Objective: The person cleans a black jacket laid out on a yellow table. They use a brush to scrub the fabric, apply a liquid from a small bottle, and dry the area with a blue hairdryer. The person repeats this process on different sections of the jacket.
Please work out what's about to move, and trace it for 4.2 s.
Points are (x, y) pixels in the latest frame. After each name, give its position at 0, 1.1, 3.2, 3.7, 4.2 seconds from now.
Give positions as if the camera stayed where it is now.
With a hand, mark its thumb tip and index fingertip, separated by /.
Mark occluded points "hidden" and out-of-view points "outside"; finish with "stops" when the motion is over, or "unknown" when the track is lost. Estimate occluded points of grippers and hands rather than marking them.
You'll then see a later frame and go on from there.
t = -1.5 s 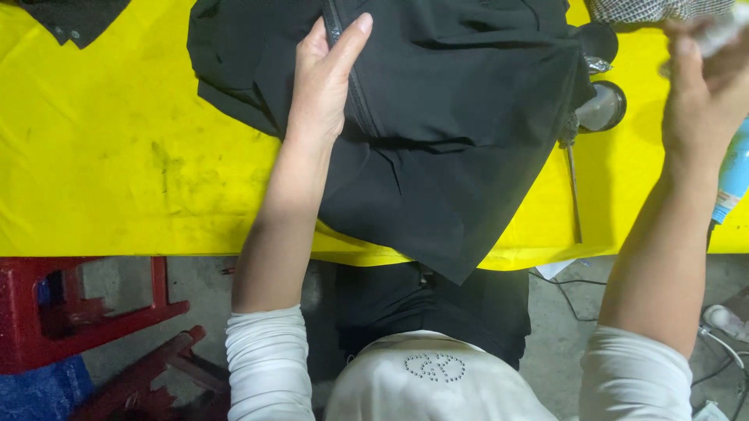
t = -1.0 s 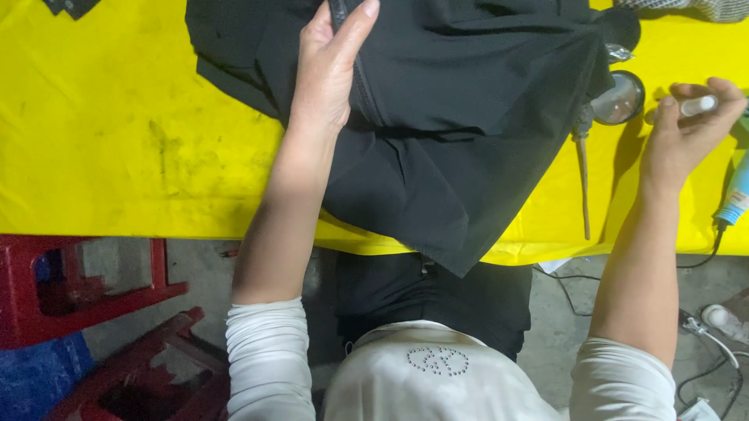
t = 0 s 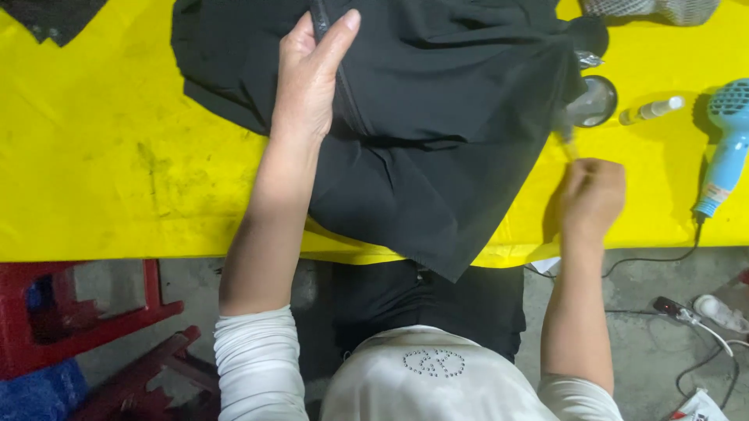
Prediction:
thin brush with grey padded head: (571, 154) (521, 46) (443, 68) (499, 51) (483, 55)
right hand: (581, 164)/(584, 166) (515, 90)/(520, 47) (466, 101)/(458, 70) (498, 88)/(499, 57) (484, 111)/(484, 72)

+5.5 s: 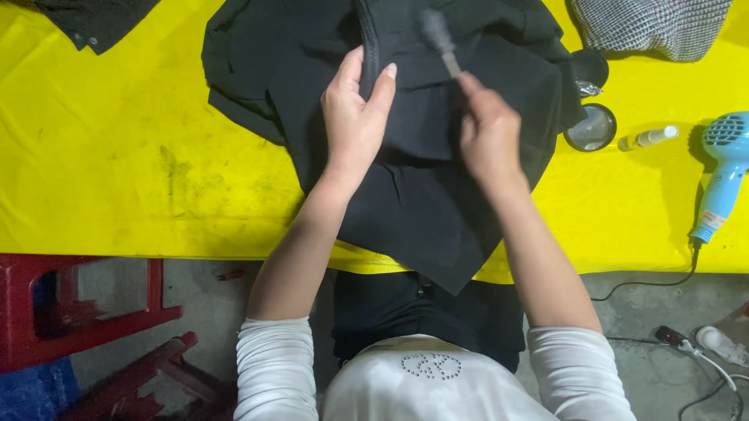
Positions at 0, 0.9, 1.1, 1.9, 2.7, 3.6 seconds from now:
black zippered jacket: (404, 111) (402, 112) (405, 111) (419, 108) (427, 106) (407, 109)
thin brush with grey padded head: (453, 68) (439, 78) (491, 64) (486, 75) (490, 86) (433, 53)
left hand: (394, 70)/(380, 49) (389, 57)/(386, 55) (380, 56)/(379, 65) (382, 36)/(394, 48) (370, 34)/(380, 20) (366, 50)/(380, 52)
right hand: (476, 114)/(462, 77) (459, 115)/(453, 92) (492, 104)/(492, 80) (481, 122)/(487, 89) (494, 135)/(491, 101) (454, 121)/(443, 73)

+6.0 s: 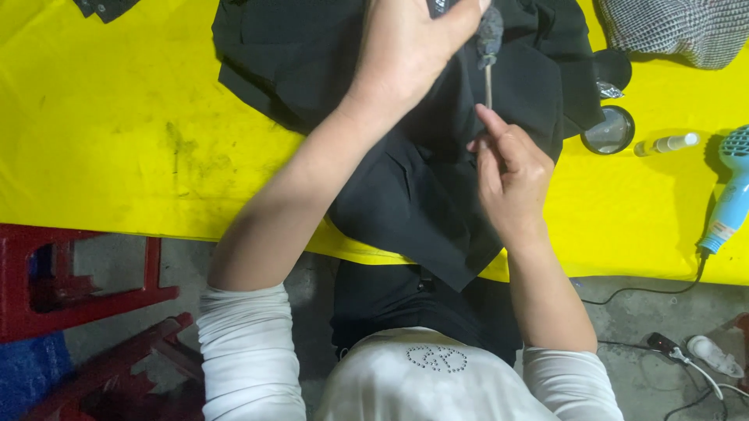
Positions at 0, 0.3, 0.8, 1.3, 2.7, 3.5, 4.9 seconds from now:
black zippered jacket: (415, 111) (417, 115) (424, 117) (418, 116) (423, 108) hidden (441, 99)
thin brush with grey padded head: (488, 82) (497, 74) (506, 72) (514, 80) (552, 82) (501, 81) (509, 94)
left hand: (483, 1)/outside (488, 21)/outside (485, 19)/outside (464, 14)/outside outside unknown
right hand: (481, 136)/(476, 110) (485, 128)/(481, 102) (497, 124)/(494, 97) (507, 118)/(504, 91) (547, 129)/(551, 91) (495, 129)/(501, 89) (506, 141)/(511, 105)

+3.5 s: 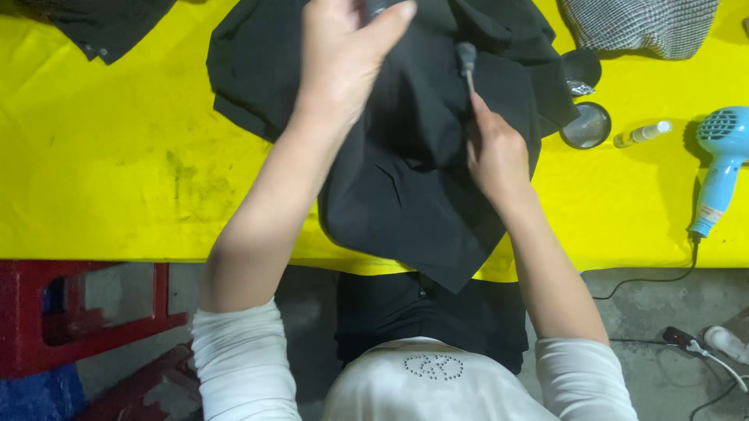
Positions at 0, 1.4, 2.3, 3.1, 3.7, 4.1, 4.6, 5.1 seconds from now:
black zippered jacket: hidden (408, 109) (432, 96) (405, 107) (377, 122) (389, 115) (386, 112) (400, 110)
thin brush with grey padded head: (472, 89) (484, 94) (562, 175) (563, 182) (564, 190) stops
small spray bottle: (644, 133) (644, 133) (644, 133) (526, 102) (408, 58) (441, 58) (483, 57) (665, 112)
right hand: (469, 133)/(470, 96) (479, 143)/(480, 110) (559, 193)/(563, 180) (519, 117)/(531, 73) (424, 71)/(407, 38) (455, 83)/(433, 39) (479, 75)/(474, 22) (655, 109)/(680, 100)

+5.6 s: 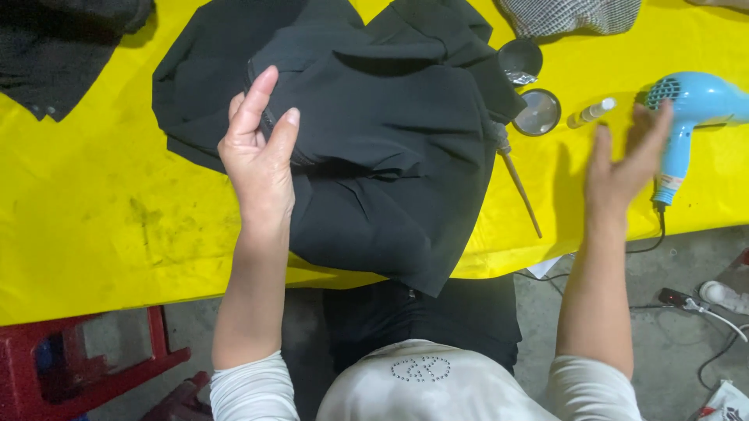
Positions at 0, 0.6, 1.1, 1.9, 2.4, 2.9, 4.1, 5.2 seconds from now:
black zippered jacket: (345, 134) (338, 145) (325, 152) (327, 151) (329, 149) (347, 136) (350, 131) (343, 132)
thin brush with grey padded head: (515, 178) (515, 178) (515, 178) (515, 178) (515, 178) (515, 178) (521, 162) (528, 73)
blue hairdryer: (688, 110) (703, 117) (624, 115) (446, 55) (606, 95) hidden (655, 126) (655, 126)
left hand: (297, 108)/(276, 72) (292, 109)/(269, 72) (297, 111)/(277, 74) (300, 115)/(284, 80) (301, 115)/(283, 79) (302, 111)/(280, 73) (287, 152)/(231, 110) (295, 172)/(288, 171)
right hand: (606, 127)/(666, 104) (681, 146)/(704, 152) (647, 195)/(618, 174) (461, 135)/(469, 111) (628, 176)/(603, 139) unknown

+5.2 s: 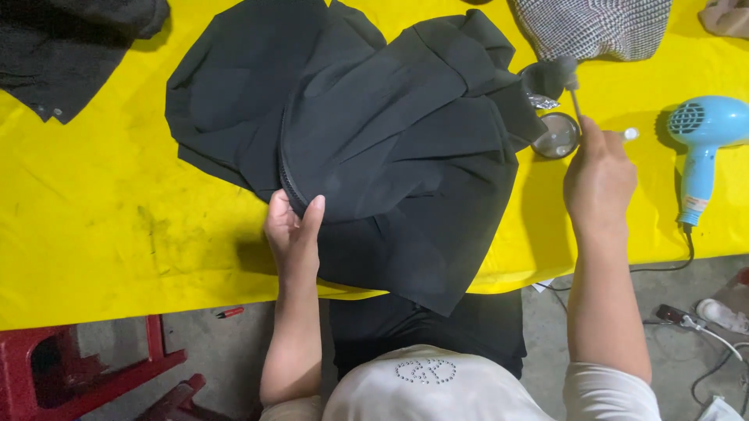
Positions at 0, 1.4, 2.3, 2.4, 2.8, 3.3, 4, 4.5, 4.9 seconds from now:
black zippered jacket: (369, 152) (366, 167) (346, 161) (355, 150) (338, 166) (357, 159) (352, 162) (343, 163) (347, 168)
thin brush with grey padded head: (578, 112) (479, 108) (528, 83) (510, 63) (506, 139) (445, 188) (448, 194) (432, 187) (409, 209)
left hand: (320, 194)/(310, 190) (332, 195)/(323, 189) (170, 90)/(142, 68) unknown
right hand: (587, 144)/(584, 118) (478, 137)/(491, 139) (518, 75)/(545, 95) (497, 73)/(514, 77) (487, 153)/(500, 147) (451, 203)/(451, 195) (463, 205)/(455, 196) (463, 198)/(449, 190) (448, 217)/(438, 192)

